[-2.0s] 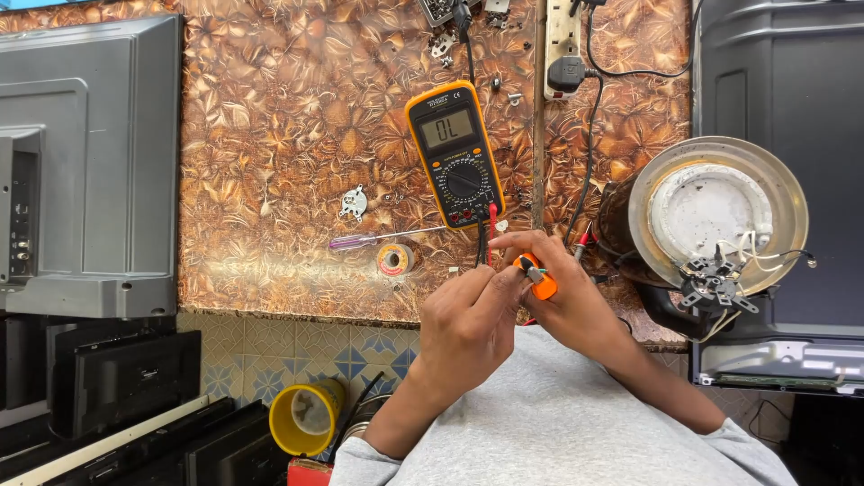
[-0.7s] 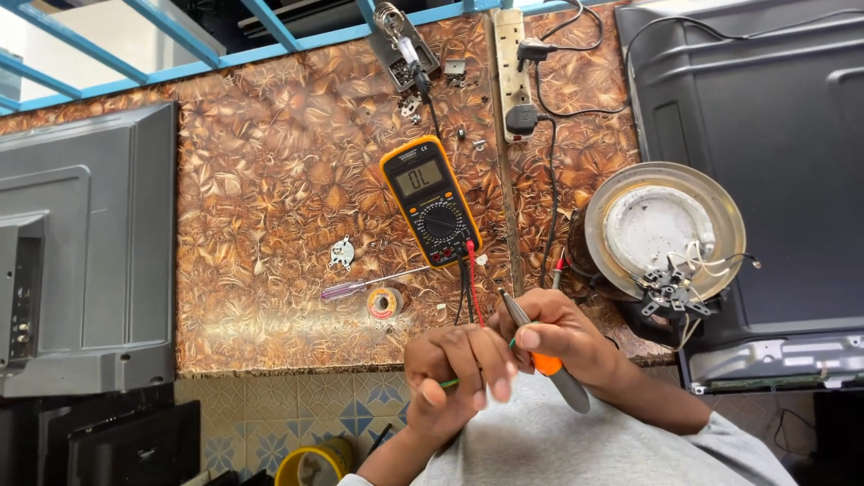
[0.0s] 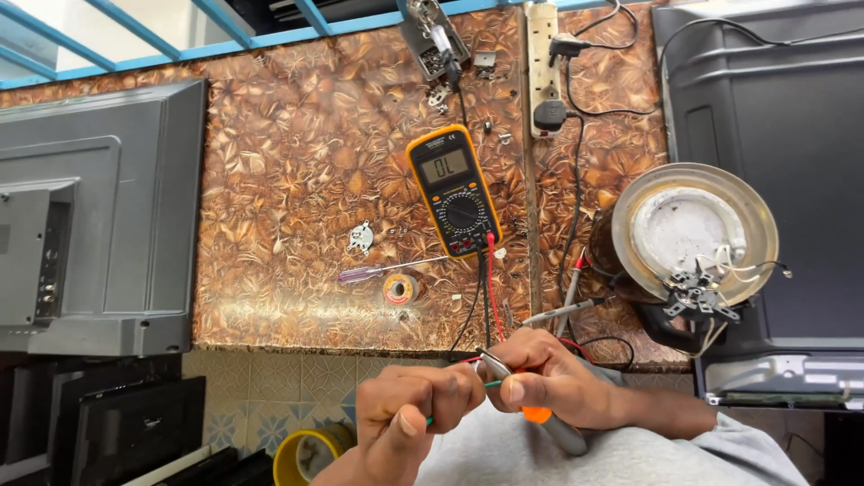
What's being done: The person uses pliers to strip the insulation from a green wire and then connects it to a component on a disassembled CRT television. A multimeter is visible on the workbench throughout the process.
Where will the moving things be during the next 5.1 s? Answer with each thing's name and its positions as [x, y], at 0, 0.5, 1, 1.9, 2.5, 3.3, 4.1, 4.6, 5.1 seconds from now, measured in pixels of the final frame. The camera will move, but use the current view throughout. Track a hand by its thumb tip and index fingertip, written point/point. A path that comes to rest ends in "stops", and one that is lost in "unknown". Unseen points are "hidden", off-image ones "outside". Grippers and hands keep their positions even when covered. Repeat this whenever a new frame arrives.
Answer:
orange and grey needle-nose pliers: [532, 402] [492, 404] [522, 364] [453, 305] [470, 293] [479, 290] stops
short green wire: [475, 390] [410, 394] [475, 376] [478, 412] [499, 361] hidden [525, 281] [543, 272] [540, 277]
left hand: [412, 416]/[411, 429] [353, 373]/[361, 411] [417, 413]/[420, 423] [467, 429]/[422, 443] [446, 408]/[431, 409] [430, 376]/[430, 382] [495, 287]/[501, 288] [522, 282]/[527, 287] [527, 288]/[529, 286]
right hand: [505, 383]/[525, 399] [467, 384]/[482, 410] [499, 392]/[517, 376] [444, 312]/[454, 300] [463, 307]/[457, 287] [551, 299]/[500, 288] [522, 289]/[515, 286] [570, 261]/[549, 261] [548, 279]/[539, 277]

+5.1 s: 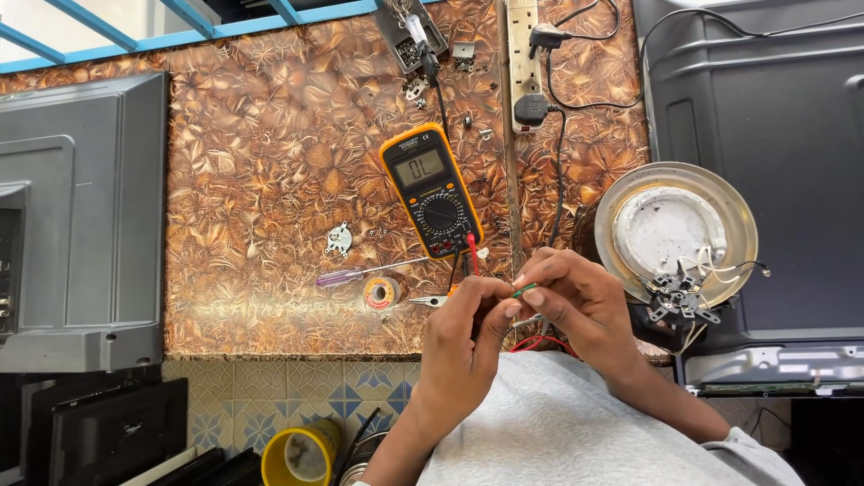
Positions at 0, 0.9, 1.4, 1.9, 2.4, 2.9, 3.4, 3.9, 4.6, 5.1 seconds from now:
orange and grey needle-nose pliers: [450, 298] [450, 298] [450, 298] [450, 298] [450, 298] [450, 298] [450, 298] [459, 300] [503, 302] [498, 308]
short green wire: [522, 290] [546, 430] [540, 382] [528, 314] [519, 308] [513, 304] [508, 308] [416, 301] [464, 300] [497, 319]
left hand: [509, 303]/[511, 299] [507, 437]/[527, 430] [520, 385]/[533, 382] [518, 322]/[530, 312] [515, 317]/[520, 312] [500, 318]/[508, 308] [500, 317]/[503, 317] [417, 314]/[446, 315] [459, 313]/[488, 320] [480, 334]/[490, 328]
right hand: [531, 292]/[521, 290] [553, 436]/[574, 438] [559, 385]/[569, 390] [547, 319]/[532, 301] [529, 305]/[524, 294] [523, 308]/[506, 292] [520, 303]/[510, 308] [475, 319]/[460, 287] [481, 310]/[480, 286] [484, 300]/[486, 268]

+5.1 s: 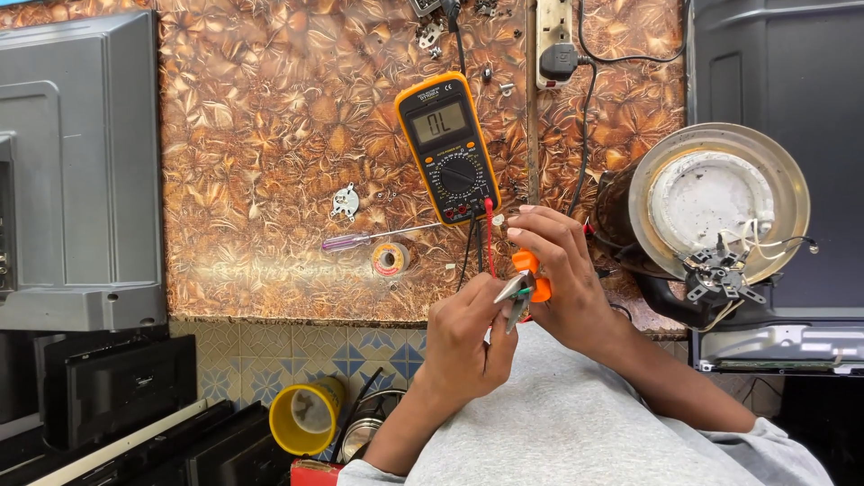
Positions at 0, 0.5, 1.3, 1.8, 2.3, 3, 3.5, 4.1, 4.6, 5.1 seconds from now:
orange and grey needle-nose pliers: [528, 282] [532, 294] [566, 314] [593, 346] [599, 354] [546, 248] stops
short green wire: [521, 293] [531, 305] [544, 323] [561, 334] [560, 348] [473, 260] [538, 274] [552, 297] [558, 287] [573, 290]
left hand: [503, 309]/[513, 302] [513, 314]/[518, 315] [534, 338]/[558, 356] [545, 349]/[577, 370] [542, 360]/[572, 385] [471, 272]/[505, 277] [537, 281]/[546, 284] [546, 295]/[550, 295] [552, 286]/[561, 281] [567, 287]/[577, 275]
right hand: [506, 272]/[511, 237] [512, 282]/[516, 258] [540, 334]/[562, 338] [592, 331]/[578, 333] [609, 344]/[580, 347] [546, 231]/[545, 225] [548, 296]/[558, 251] [554, 300]/[555, 302] [554, 307]/[570, 261] [582, 286]/[588, 318]

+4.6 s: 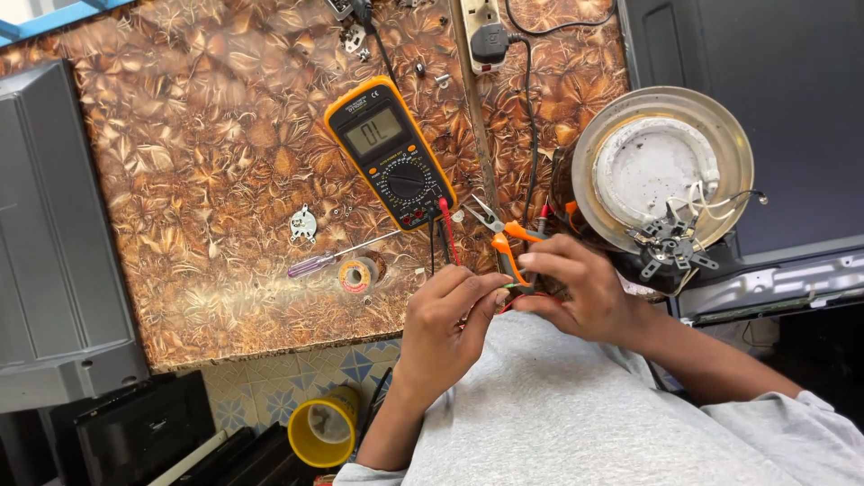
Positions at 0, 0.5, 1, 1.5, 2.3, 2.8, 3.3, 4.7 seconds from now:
short green wire: [512, 286] [528, 286] [553, 305] [566, 319] [567, 339] [753, 301] [747, 237] [700, 239]
left hand: [503, 288]/[512, 280] [518, 286]/[527, 272] [545, 305]/[552, 301] [564, 322]/[571, 317] [574, 338]/[575, 319] [723, 303]/[691, 209] [689, 258]/[688, 211] [655, 250]/[670, 229]
right hand: [513, 305]/[520, 257] [538, 280]/[551, 308] [550, 315]/[559, 295] [571, 333]/[578, 309] [643, 364]/[627, 347] [814, 324]/[780, 292] [768, 251]/[760, 231] [711, 240]/[720, 244]

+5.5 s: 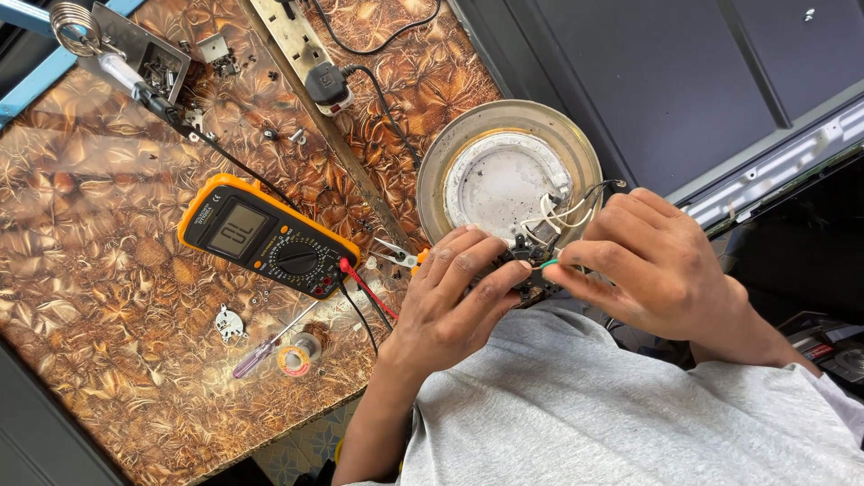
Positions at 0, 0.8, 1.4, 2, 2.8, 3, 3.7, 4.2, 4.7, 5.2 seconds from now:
orange and grey needle-nose pliers: [413, 261] [413, 261] [413, 261] [413, 261] [413, 261] [413, 261] [415, 289] [412, 303] [414, 309] [412, 324]
short green wire: [548, 265] [570, 275] [572, 262] [595, 268] [465, 415] [286, 439] [296, 401] [337, 347] [342, 340] [339, 325]
left hand: [517, 295]/[525, 266] [512, 290]/[517, 274] [513, 297]/[520, 271] [512, 300]/[519, 273] [344, 434]/[398, 364] [255, 452]/[289, 413] [292, 419]/[313, 382] [333, 361]/[348, 337] [335, 346]/[350, 330] [365, 323]/[350, 296]
right hand: [544, 267]/[572, 256] [541, 279]/[561, 271] [539, 274]/[558, 261] [547, 264]/[554, 259] [441, 387]/[436, 371] [381, 380]/[361, 360] [423, 312]/[406, 256] [414, 322]/[394, 273] [450, 330]/[400, 284] [449, 349]/[393, 296]

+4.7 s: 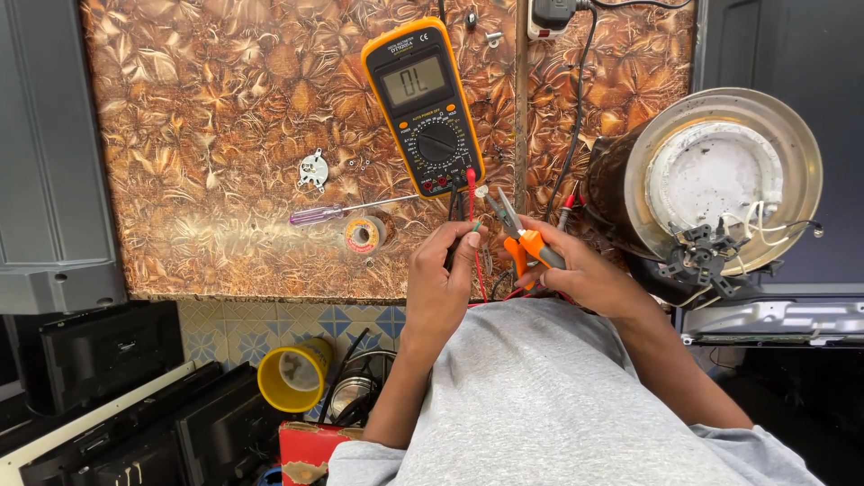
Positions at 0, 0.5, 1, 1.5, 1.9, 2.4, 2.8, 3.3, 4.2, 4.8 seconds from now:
orange and grey needle-nose pliers: [525, 244] [527, 254] [540, 285] [548, 278] [558, 277] [571, 274] [573, 273] [572, 272] [568, 292] [572, 256]
short green wire: [477, 227] [482, 211] [496, 211] [509, 223] [518, 224] [523, 225] [523, 225] [523, 225] [522, 224] [533, 242]
left hand: [471, 227]/[485, 223] [511, 222]/[508, 191] [482, 217]/[492, 220] [497, 226]/[507, 240] [509, 227]/[518, 240] [516, 230]/[518, 245] [516, 231]/[520, 244] [517, 231]/[519, 242] [517, 230]/[513, 244] [524, 253]/[524, 261]
right hand: [546, 280]/[516, 218] [546, 294]/[512, 222] [538, 318]/[498, 270] [531, 306]/[511, 274] [536, 303]/[516, 272] [557, 305]/[529, 279] [559, 305]/[530, 281] [556, 303]/[529, 281] [545, 326]/[510, 286] [544, 274]/[531, 236]

